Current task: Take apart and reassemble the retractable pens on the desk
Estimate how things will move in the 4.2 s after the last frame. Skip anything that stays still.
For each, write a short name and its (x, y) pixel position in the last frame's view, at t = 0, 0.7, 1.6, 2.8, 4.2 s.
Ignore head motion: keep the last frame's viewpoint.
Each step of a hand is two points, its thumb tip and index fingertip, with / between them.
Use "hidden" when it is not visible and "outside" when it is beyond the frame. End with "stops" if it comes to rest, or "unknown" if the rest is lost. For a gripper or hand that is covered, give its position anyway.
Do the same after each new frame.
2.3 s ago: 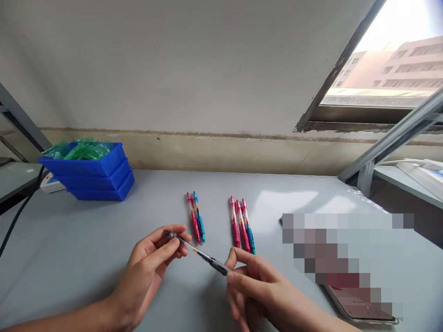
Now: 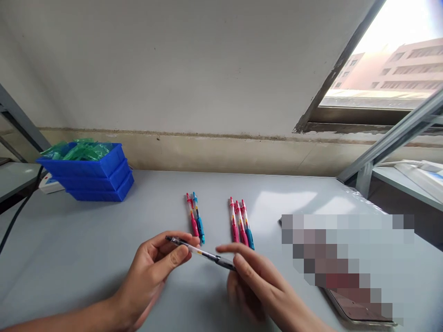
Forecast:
black retractable pen: (204, 254) (203, 250) (186, 252) (184, 267) (189, 219)
left hand: (193, 245)/(194, 240) (190, 239)/(190, 234) (182, 225)/(181, 209) (183, 222)/(175, 219) (189, 200)/(184, 190)
right hand: (228, 256)/(225, 267) (229, 254)/(229, 276) (226, 257)/(215, 276) (219, 268)/(214, 289) (242, 268)/(222, 262)

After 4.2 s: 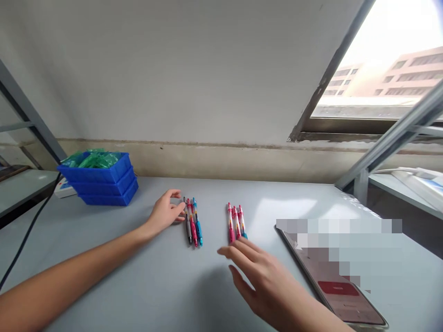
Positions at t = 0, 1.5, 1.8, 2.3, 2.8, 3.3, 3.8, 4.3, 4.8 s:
pink retractable pen: (231, 225) (237, 225) (209, 245) (200, 264) (197, 260) (197, 260) (198, 255) (201, 247) (196, 262)
left hand: (188, 205)/(184, 195) (184, 236)/(193, 223) (190, 249)/(192, 229) (187, 256)/(187, 263) (185, 252)/(187, 257) (184, 253)/(186, 255) (178, 242)/(177, 249) (163, 228)/(163, 233) (191, 259)/(184, 264)
right hand: (235, 267)/(217, 262) (273, 228)/(268, 223) (245, 235)/(241, 236) (216, 272)/(212, 287) (216, 265)/(223, 270) (218, 260)/(225, 279) (221, 272)/(233, 280) (229, 264)/(240, 273) (219, 267)/(222, 278)

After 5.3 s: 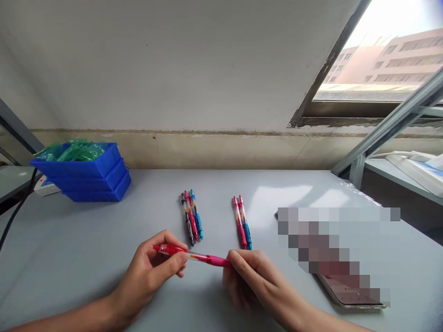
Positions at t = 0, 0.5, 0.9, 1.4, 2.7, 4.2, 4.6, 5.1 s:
pink retractable pen: (196, 256) (197, 256) (198, 263) (197, 261) (181, 261) (183, 218) stops
pink retractable pen: (239, 223) (239, 223) (239, 223) (239, 223) (239, 223) (239, 223) (240, 219) (202, 252)
left hand: (190, 251)/(184, 257) (190, 252)/(185, 256) (194, 265)/(192, 264) (187, 257)/(184, 263) (183, 226)/(174, 217) (188, 200)/(182, 191) (181, 223)/(178, 208) (195, 252)/(197, 254)
right hand: (225, 253)/(227, 278) (227, 255)/(238, 285) (223, 259)/(240, 286) (214, 257)/(235, 300) (242, 239)/(232, 228) (254, 254)/(231, 253) (246, 240)/(233, 246) (241, 245)/(228, 248)

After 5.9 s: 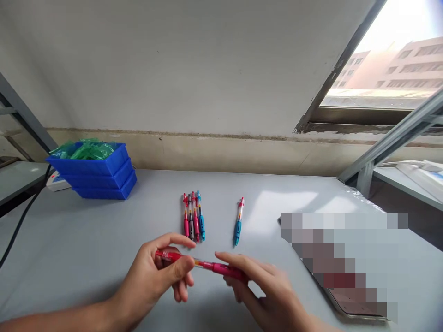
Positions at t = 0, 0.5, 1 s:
left hand: (198, 254)/(193, 255) (186, 255)/(184, 260) (186, 253)/(181, 260)
right hand: (230, 274)/(214, 263) (218, 274)/(219, 274) (224, 261)/(228, 278)

